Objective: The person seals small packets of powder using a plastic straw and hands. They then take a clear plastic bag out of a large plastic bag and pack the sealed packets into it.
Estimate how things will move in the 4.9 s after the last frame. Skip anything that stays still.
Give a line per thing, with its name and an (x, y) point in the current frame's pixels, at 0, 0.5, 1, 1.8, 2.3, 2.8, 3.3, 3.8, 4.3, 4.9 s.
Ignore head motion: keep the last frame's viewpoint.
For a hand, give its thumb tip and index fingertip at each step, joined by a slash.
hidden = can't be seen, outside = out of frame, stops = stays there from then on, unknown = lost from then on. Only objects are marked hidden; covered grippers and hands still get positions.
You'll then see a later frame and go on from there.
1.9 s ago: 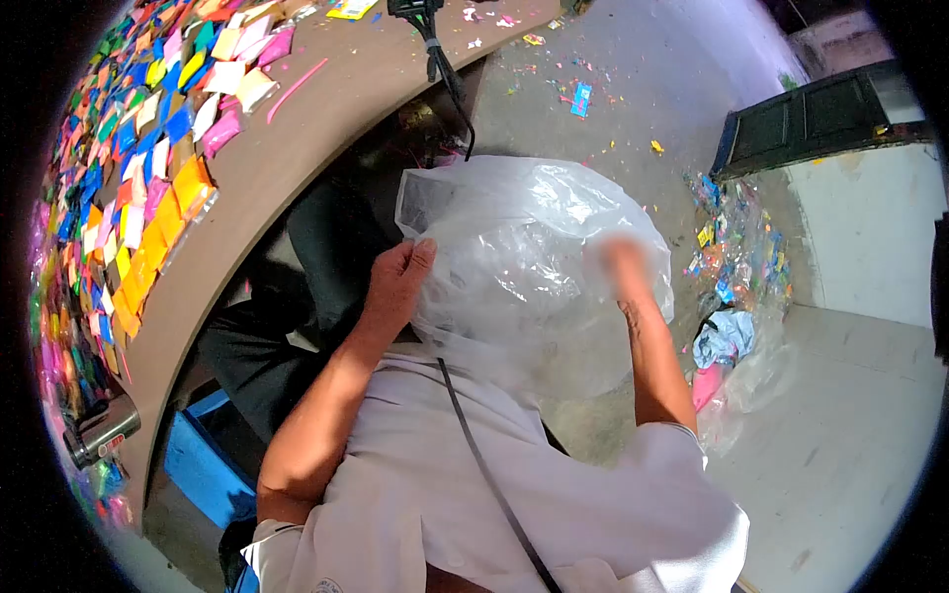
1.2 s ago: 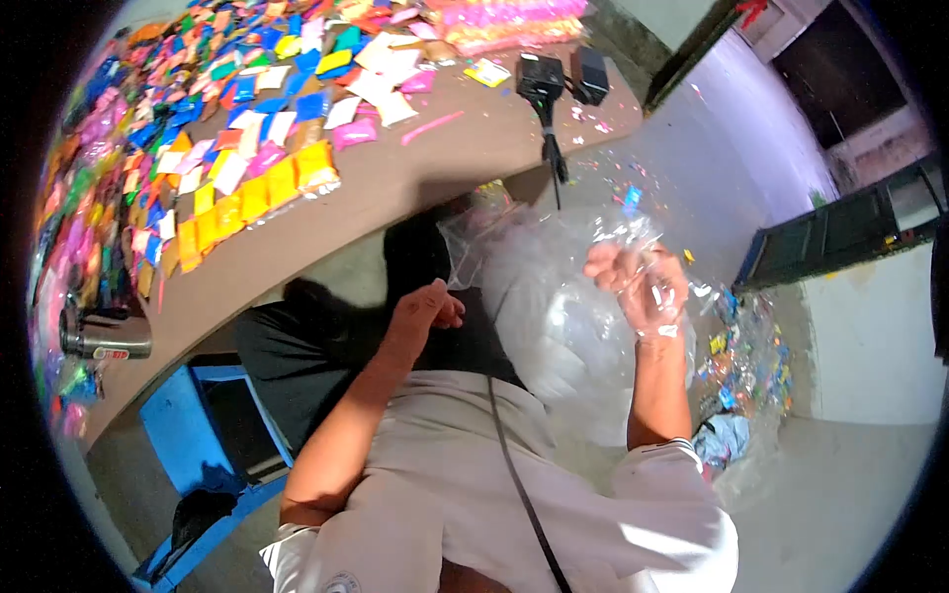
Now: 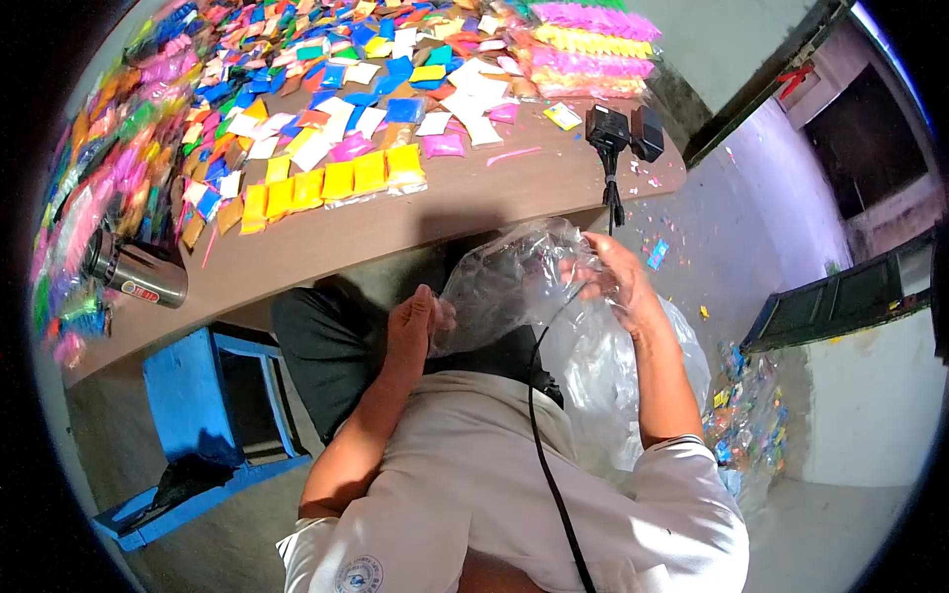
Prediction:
clear plastic bag: (519, 282) (483, 295) (462, 327) (470, 283) (480, 319) (461, 284) (463, 295) (455, 300) (450, 278) (413, 231)
left hand: (422, 287)/(435, 323) (409, 297)/(422, 331) (404, 300)/(419, 333) (437, 329)/(449, 341) (457, 338)/(455, 348) (414, 313)/(432, 325) (427, 326)/(428, 316) (419, 315)/(422, 313) (382, 294)/(393, 298) (339, 242)/(344, 263)
right hand: (596, 245)/(575, 244) (515, 313)/(523, 268) (502, 372)/(499, 365) (498, 361)/(501, 349) (495, 291)/(471, 320) (501, 336)/(464, 311) (493, 343)/(461, 320) (464, 355)/(439, 332) (472, 325)/(463, 302) (449, 232)/(451, 217)

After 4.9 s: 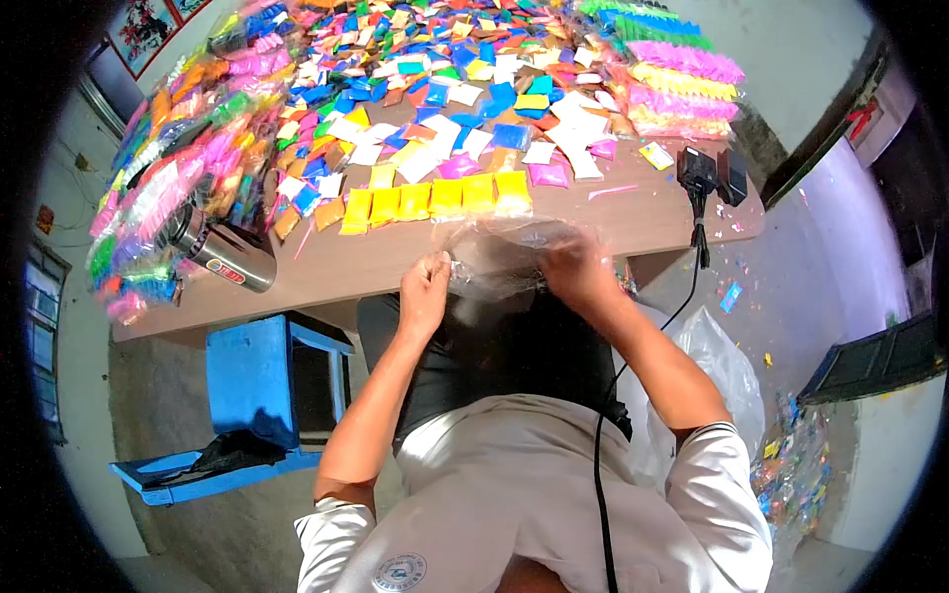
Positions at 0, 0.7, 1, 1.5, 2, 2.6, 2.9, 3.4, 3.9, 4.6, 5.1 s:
clear plastic bag: (519, 255) (526, 247) (530, 249) (524, 257) (529, 259) (521, 246) (508, 248) (493, 253) (510, 245) (493, 242) (479, 249)
left hand: (448, 256)/(449, 276) (455, 253)/(452, 276) (453, 248)/(458, 269) (434, 243)/(433, 271) (443, 249)/(441, 267) (438, 253)/(429, 278) (420, 249)/(415, 276) (421, 261)/(412, 287) (425, 257)/(426, 279) (411, 246)/(415, 266) (401, 249)/(407, 273)
right hand: (551, 259)/(554, 245) (506, 271)/(509, 260) (486, 292)/(477, 258) (473, 296)/(462, 261) (469, 289)/(458, 261) (495, 265)/(497, 251) (474, 261)/(481, 256) (553, 198)/(594, 145) (596, 180)/(597, 182) (431, 284)/(432, 266) (520, 246)/(528, 240)

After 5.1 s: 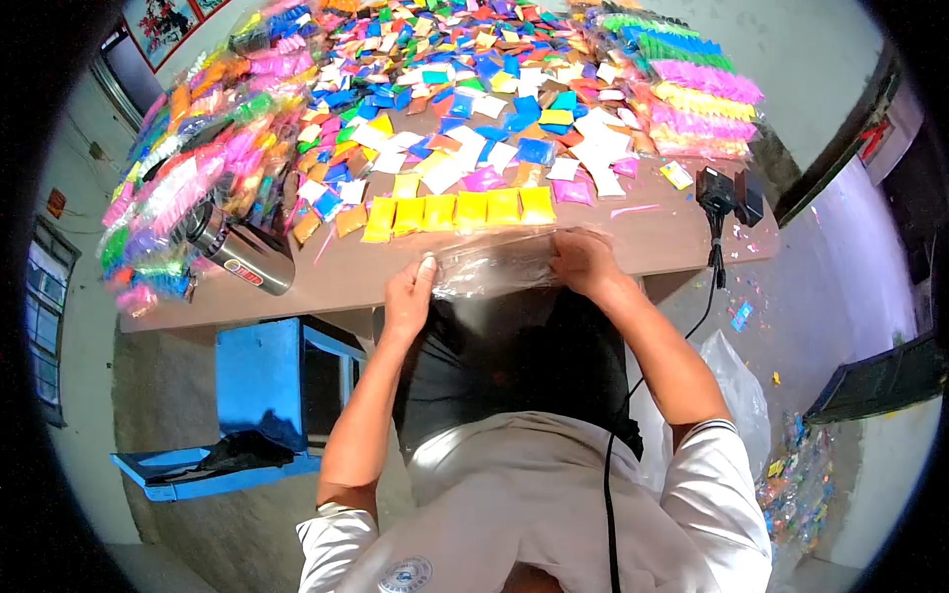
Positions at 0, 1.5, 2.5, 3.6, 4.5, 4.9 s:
clear plastic bag: (504, 264) (521, 271) (522, 262) (522, 272) stops
left hand: (426, 260)/(430, 284) (430, 275)/(431, 298) (429, 281)/(429, 299) stops
right hand: (544, 262)/(552, 256) (538, 224)/(531, 191) (585, 140)/(583, 143) (648, 438)/(569, 439) (551, 201)/(548, 175) (547, 226)/(531, 195)

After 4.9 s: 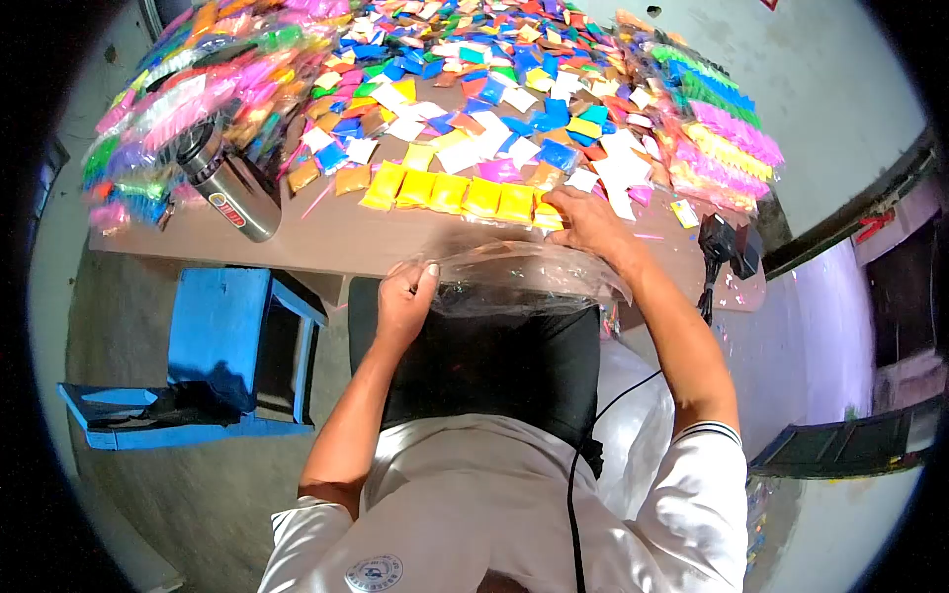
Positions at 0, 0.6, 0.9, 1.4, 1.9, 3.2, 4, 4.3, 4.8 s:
clear plastic bag: (526, 277) (534, 275) (516, 270) (523, 259) (534, 261) (518, 270) (526, 265) (541, 255) (538, 250)
stack of yellow powder packets: (547, 212) (598, 172) (617, 258) (481, 261) (476, 262) (471, 275) stops
stack of yellow powder packets: (515, 205) (515, 205) (515, 205) (515, 205) (515, 205) (515, 205) (522, 195) (596, 154) (488, 262)
left hand: (433, 268)/(428, 277) (433, 268)/(423, 286) (437, 265)/(425, 285) (443, 259)/(436, 278) (454, 243)/(451, 262) (465, 257)/(461, 255) (459, 265)/(450, 273) (459, 265)/(445, 279) (466, 260)/(453, 266)
right hand: (559, 234)/(550, 198) (614, 178)/(611, 167) (638, 267)/(629, 234) (482, 261)/(501, 260) (468, 267)/(492, 258) (552, 161)/(551, 157) (517, 208)/(521, 171) (589, 173)/(593, 146) (483, 254)/(501, 267)

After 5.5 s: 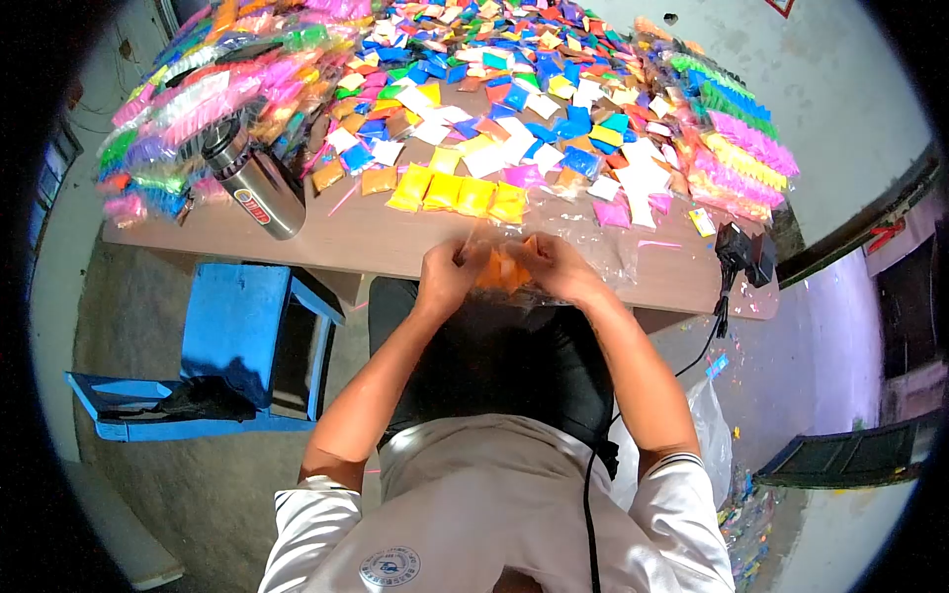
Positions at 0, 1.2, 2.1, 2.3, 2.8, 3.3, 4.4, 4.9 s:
clear plastic bag: (546, 259) (543, 250) (523, 254) (523, 257) (528, 256) (542, 254) (537, 257) (524, 254)
stack of yellow powder packets: (509, 205) (509, 205) (497, 200) (497, 203) (516, 190) (574, 236) (540, 263) (540, 262)
right hand: (509, 252)/(521, 265) (504, 250)/(512, 262) (508, 218)/(506, 196) (508, 220)/(503, 196) (522, 210)/(521, 178) (588, 233)/(569, 225) (551, 275)/(557, 266) (485, 201)/(494, 176)

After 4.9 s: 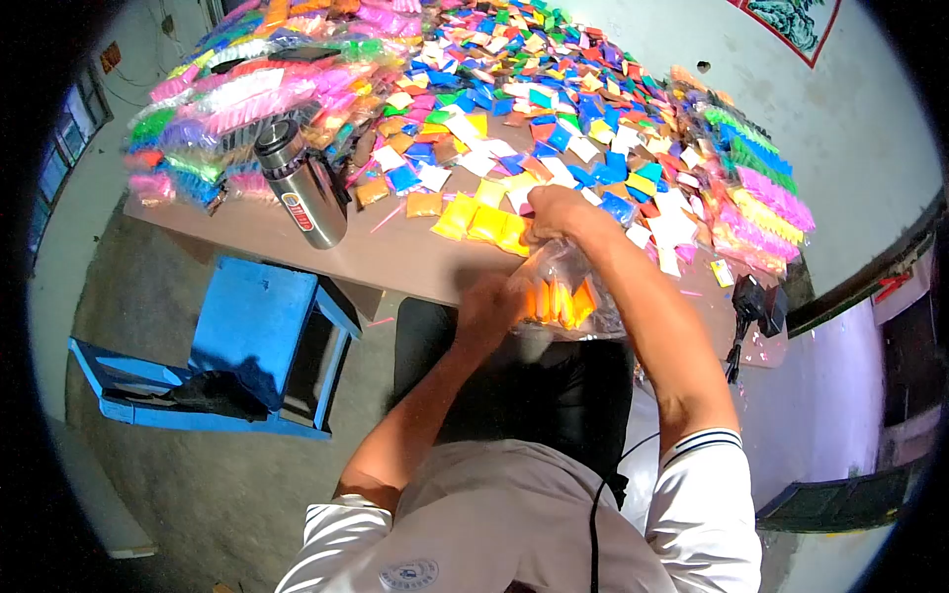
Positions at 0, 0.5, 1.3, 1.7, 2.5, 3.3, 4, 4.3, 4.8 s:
clear plastic bag: (564, 294) (556, 298) (558, 302) (569, 299) (583, 301) (583, 299) (578, 297) stops
stack of yellow powder packets: (515, 234) (508, 231) (511, 235) (538, 207) (624, 283) (610, 299) (592, 307) stops
right hand: (532, 239)/(541, 216) (519, 252)/(523, 226) (522, 259)/(525, 238) (538, 227)/(543, 213) (618, 290)/(624, 300) (611, 295)/(598, 298) (595, 292)/(612, 314) (600, 292)/(614, 310) (598, 307)/(609, 325)

